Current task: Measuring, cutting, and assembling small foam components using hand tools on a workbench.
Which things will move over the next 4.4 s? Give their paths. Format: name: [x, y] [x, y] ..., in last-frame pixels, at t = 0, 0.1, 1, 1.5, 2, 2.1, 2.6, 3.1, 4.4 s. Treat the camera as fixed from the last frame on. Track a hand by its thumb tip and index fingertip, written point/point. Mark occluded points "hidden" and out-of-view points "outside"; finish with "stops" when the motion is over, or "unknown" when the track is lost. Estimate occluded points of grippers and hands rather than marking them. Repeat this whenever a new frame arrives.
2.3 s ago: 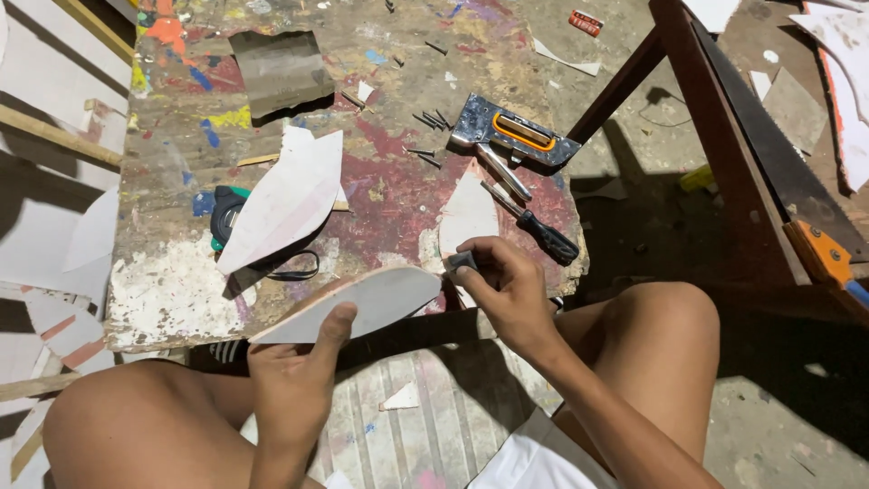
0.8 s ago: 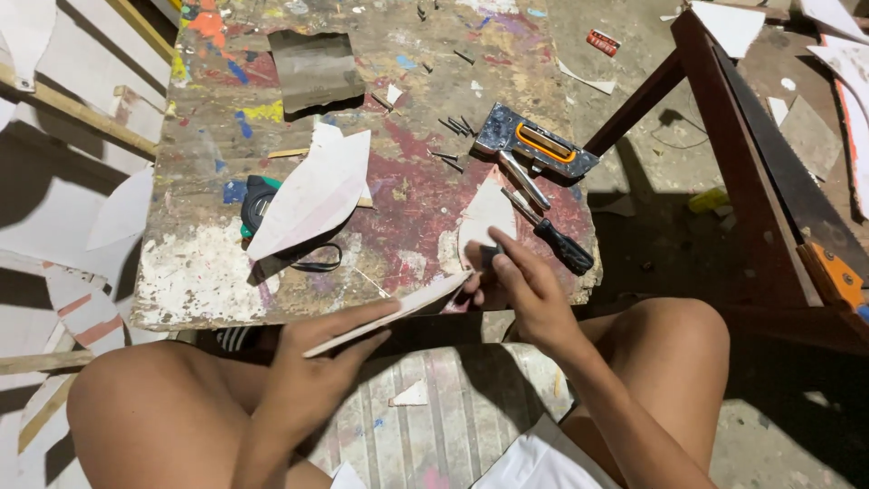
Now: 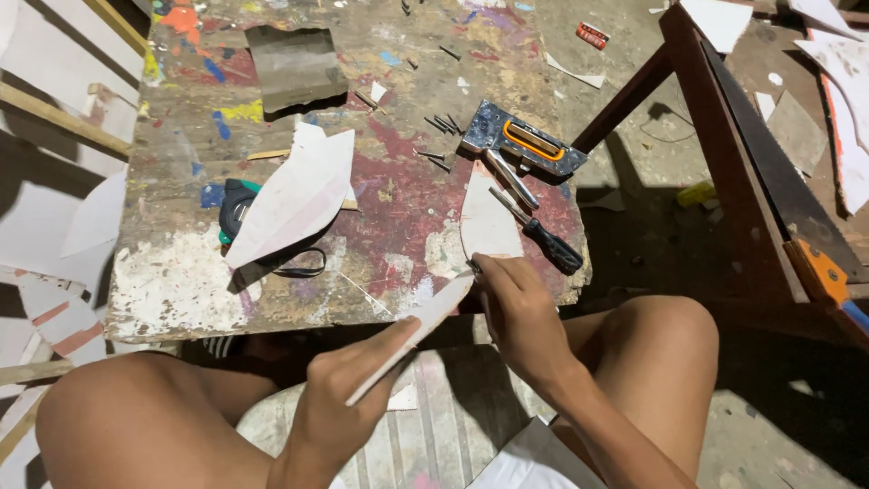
white leaf-shaped foam piece: [415, 333] [423, 336] [433, 334] [429, 335] [427, 339] [429, 343] [434, 340] [430, 339] [373, 292]
small dark folded sandpaper: [474, 266] [477, 269] [482, 272] [479, 272] [472, 274] [472, 273] [471, 267] hidden [487, 287]
left hand: [389, 366]/[413, 326] [388, 374]/[419, 328] [398, 375]/[431, 328] [407, 370]/[427, 324] [411, 367]/[431, 325] [416, 364]/[432, 319] [416, 368]/[437, 319] [415, 364]/[442, 319] [352, 321]/[325, 287]
right hand: [488, 284]/[478, 257] [495, 294]/[478, 261] [502, 295]/[486, 269] [489, 304]/[482, 272] [498, 309]/[479, 282] [499, 299]/[478, 270] [498, 294]/[479, 266] [497, 298]/[481, 266] [475, 283]/[481, 288]

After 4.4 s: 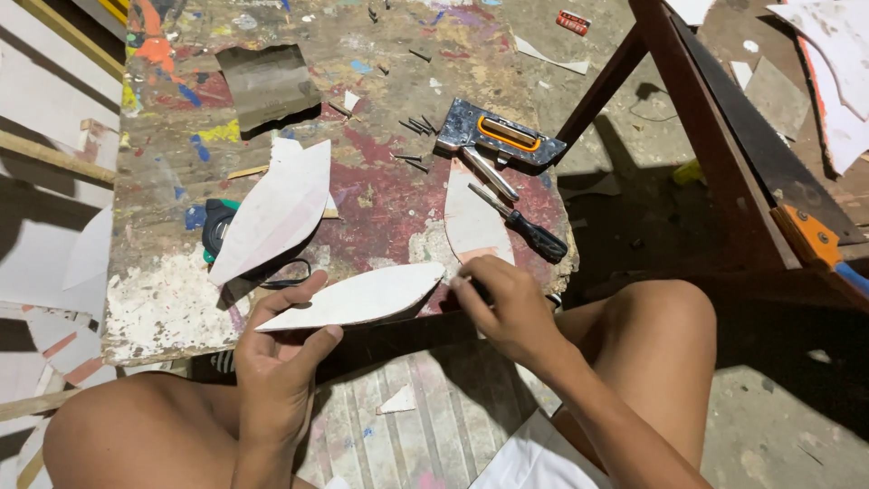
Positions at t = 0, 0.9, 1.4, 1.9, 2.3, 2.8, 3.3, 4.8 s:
white leaf-shaped foam piece: [356, 297] [356, 299] [352, 298] [345, 296] [366, 303] [410, 316] [406, 319] [418, 312]
small dark folded sandpaper: [470, 283] [455, 278] [446, 275] [451, 276] [468, 242] [455, 241] [446, 249] [433, 280]
left hand: [337, 327]/[308, 297] [332, 334]/[289, 325] [328, 327]/[286, 320] [321, 311]/[294, 319] [354, 330]/[340, 319] [397, 359]/[398, 320] [406, 353]/[393, 318] [409, 348]/[411, 310]
right hand: [457, 280]/[464, 284] [449, 271]/[457, 273] [461, 280]/[445, 264] [443, 263]/[461, 264] [472, 246]/[469, 225] [460, 250]/[460, 230] [451, 259]/[444, 238] [451, 293]/[441, 266]

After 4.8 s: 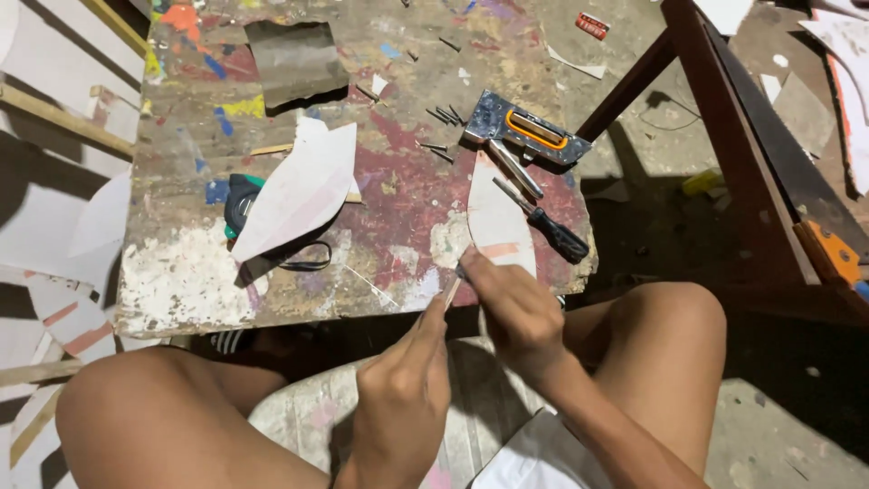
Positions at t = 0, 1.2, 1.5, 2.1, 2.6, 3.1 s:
white leaf-shaped foam piece: [447, 302] [450, 331] [434, 318] [454, 312] [459, 310] [475, 300]
small dark folded sandpaper: [462, 270] [461, 249] [477, 243] [486, 250] stops
left hand: [436, 337]/[440, 298] [458, 365]/[452, 294] [434, 351]/[405, 296] [460, 323]/[461, 278] [464, 317]/[467, 273] [478, 316]/[479, 266]
right hand: [479, 285]/[471, 256] [484, 263]/[466, 242] [486, 256]/[474, 237] [497, 274]/[487, 243] [506, 269]/[491, 242] [512, 288]/[498, 257]

